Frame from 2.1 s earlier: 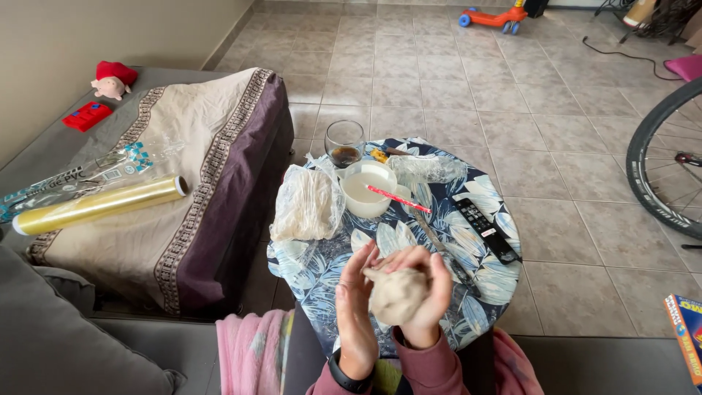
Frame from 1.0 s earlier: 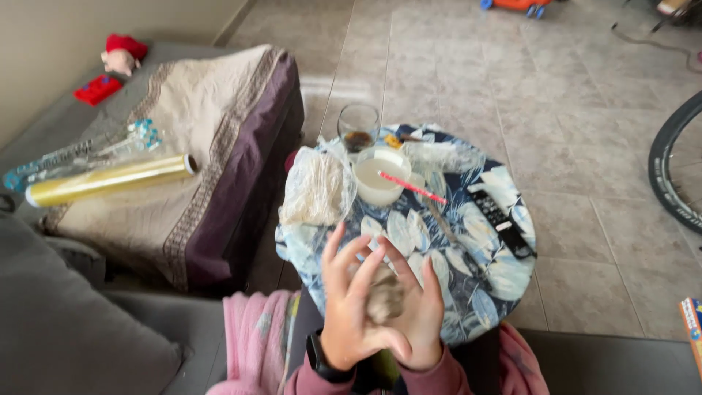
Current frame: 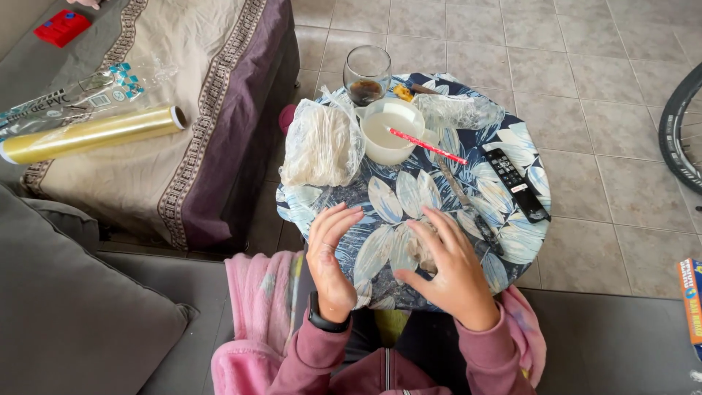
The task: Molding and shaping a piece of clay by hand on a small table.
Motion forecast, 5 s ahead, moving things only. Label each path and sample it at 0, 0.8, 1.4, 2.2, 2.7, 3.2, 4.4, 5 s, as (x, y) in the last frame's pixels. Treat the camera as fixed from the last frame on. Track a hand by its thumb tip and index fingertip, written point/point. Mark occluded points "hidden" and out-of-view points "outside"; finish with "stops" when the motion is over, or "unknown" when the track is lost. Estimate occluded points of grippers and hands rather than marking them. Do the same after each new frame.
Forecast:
beige lump of clay: (423, 250) (412, 245) (415, 252) (442, 227) (427, 234) (429, 239) (430, 234) (433, 266)
left hand: (317, 254)/(364, 211) (347, 230)/(376, 220) (357, 228)/(380, 226) (364, 230)/(385, 228) (360, 231)/(384, 238) (366, 229)/(387, 234) (359, 231)/(381, 240) (356, 226)/(381, 236)
right hand: (388, 273)/(409, 220) (393, 269)/(393, 217) (401, 266)/(408, 230) (423, 238)/(436, 201) (409, 245)/(415, 216) (406, 249)/(413, 215) (410, 257)/(413, 212) (416, 264)/(417, 258)

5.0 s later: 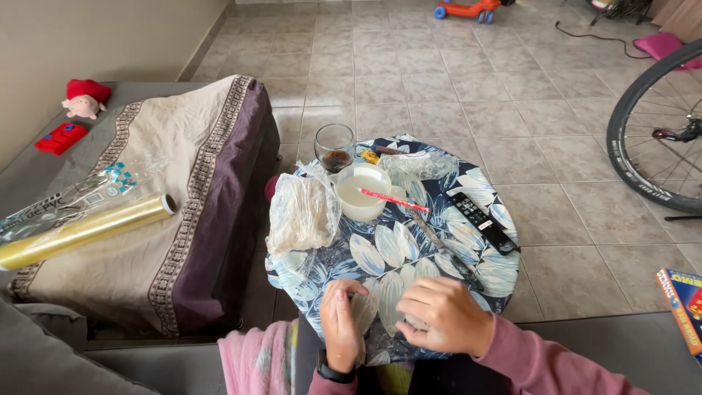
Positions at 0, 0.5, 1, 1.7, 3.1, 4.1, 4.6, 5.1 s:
beige lump of clay: (418, 319) (422, 313) (410, 319) (365, 338) (399, 340) (396, 303) (408, 316) (397, 357)
left hand: (341, 290)/(366, 296) (339, 294)/(365, 300) (392, 316)/(374, 257) (342, 304)/(364, 319) (427, 346)/(419, 308) (325, 336)/(345, 278) (370, 314)/(347, 258) (403, 346)/(407, 351)
right hand: (402, 320)/(402, 313) (411, 310)/(409, 306) (439, 312)/(399, 296) (379, 322)/(367, 266) (429, 269)/(385, 251) (417, 271)/(396, 277) (426, 274)/(407, 291) (418, 284)/(395, 269)

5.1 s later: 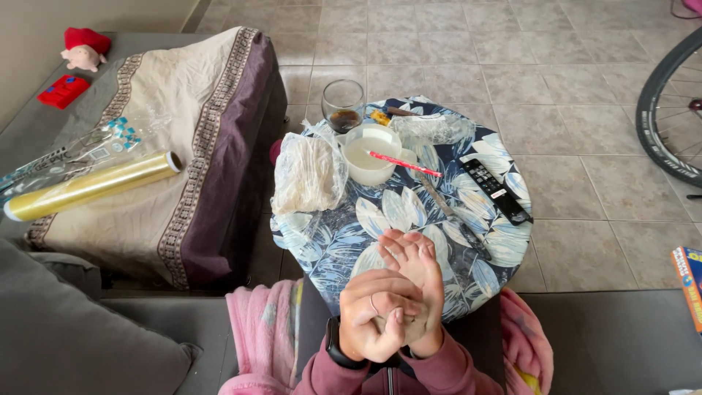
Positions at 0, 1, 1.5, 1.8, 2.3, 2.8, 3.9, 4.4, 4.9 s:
beige lump of clay: (403, 321) (400, 272) (364, 281) (398, 261) (407, 239) (378, 227) (397, 271) (405, 276) (409, 269)
left hand: (409, 311)/(413, 316) (333, 252)/(385, 228) (345, 265)/(357, 260) (372, 320)/(325, 232) (328, 285)/(337, 231) (316, 266)/(350, 234) (319, 265)/(346, 234) (339, 260)/(365, 247) (339, 265)/(364, 242)
right hand: (427, 250)/(405, 235) (431, 273)/(406, 223) (410, 249)/(378, 241) (417, 245)/(400, 232) (511, 289)/(476, 250) (371, 251)/(370, 214) (392, 301)/(385, 250) (401, 295)/(380, 241) (395, 279)/(400, 239)

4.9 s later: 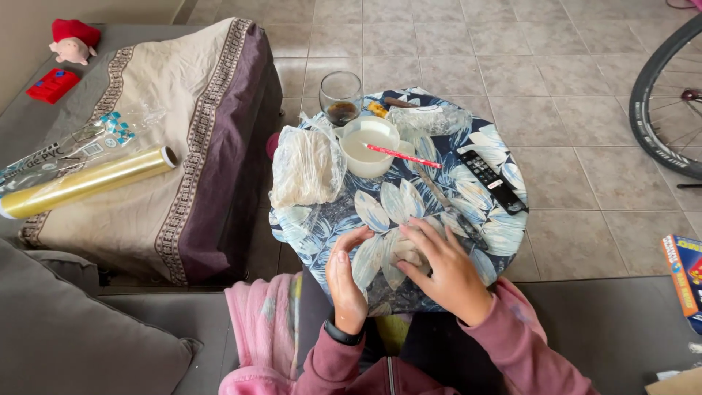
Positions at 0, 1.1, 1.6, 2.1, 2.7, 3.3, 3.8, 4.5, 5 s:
beige lump of clay: (412, 257) (407, 268) (445, 258) (344, 296) (403, 265) (431, 276) (426, 314) (382, 288) (392, 277)
left hand: (343, 253)/(368, 231) (349, 248)/(380, 242) (337, 252)/(364, 227) (334, 275)/(342, 261) (440, 273)/(403, 218) (377, 269)/(394, 223) (469, 323)/(458, 298) (355, 270)/(368, 246) (411, 249)/(383, 299)
right hand: (399, 266)/(403, 228) (392, 274)/(399, 256) (438, 244)/(430, 247) (445, 227)/(432, 192) (433, 232)/(384, 231) (450, 230)/(450, 258) (453, 218)/(413, 189) (441, 266)/(419, 205) (417, 254)/(386, 248)

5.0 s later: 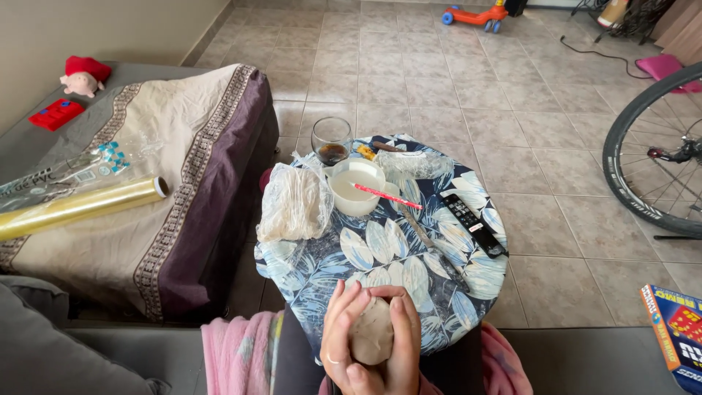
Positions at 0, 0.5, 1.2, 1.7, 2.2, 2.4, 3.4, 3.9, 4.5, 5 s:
beige lump of clay: (371, 330) (410, 322) (392, 335) (399, 351) (407, 368) (399, 371) (433, 339) (411, 363) (413, 301) (415, 312)
left hand: (390, 303)/(354, 360) (393, 374)/(364, 292) (429, 373)/(415, 318) (438, 377)/(448, 353) (446, 386)/(438, 384) (438, 388)/(433, 378) (427, 377)/(418, 301) (427, 359)/(434, 352) (420, 335)/(429, 279) (389, 339)/(392, 265)
right hand: (398, 305)/(368, 297) (438, 318)/(405, 284) (423, 283)/(368, 277) (420, 270)/(362, 270) (440, 296)/(387, 268) (436, 299)/(394, 271) (467, 304)/(432, 322) (447, 302)/(397, 255) (432, 275)/(402, 274) (438, 272)/(402, 276)

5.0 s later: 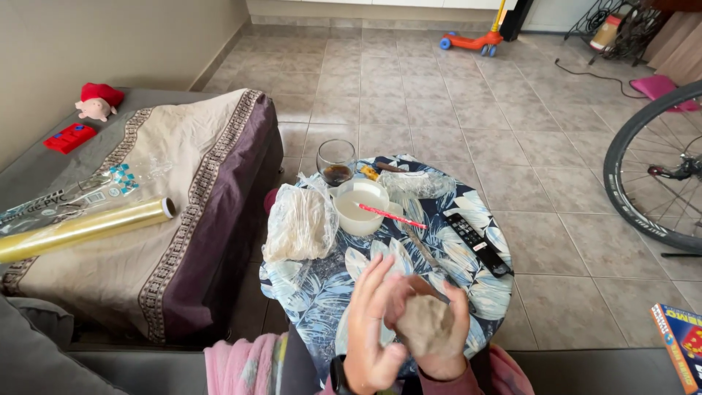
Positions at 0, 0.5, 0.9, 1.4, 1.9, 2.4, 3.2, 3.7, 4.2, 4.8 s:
beige lump of clay: (424, 325) (407, 348) (398, 303) (425, 327) (411, 343) (386, 339) (404, 330) (423, 352) (416, 358) (424, 376)
left hand: (403, 345)/(403, 275) (419, 341)/(423, 353) (330, 275)/(369, 246) (356, 290)/(386, 258) (425, 331)/(428, 340) (391, 317)/(395, 330) (402, 325)/(399, 275) (321, 293)/(383, 257) (348, 315)/(400, 256) (384, 332)/(394, 265)
right hand: (446, 285)/(412, 289) (434, 312)/(410, 260) (438, 289)/(405, 269) (445, 293)/(434, 314) (439, 301)/(432, 252) (403, 297)/(369, 287) (429, 300)/(395, 290) (446, 322)/(415, 322) (418, 335)/(395, 303) (427, 335)/(390, 300)

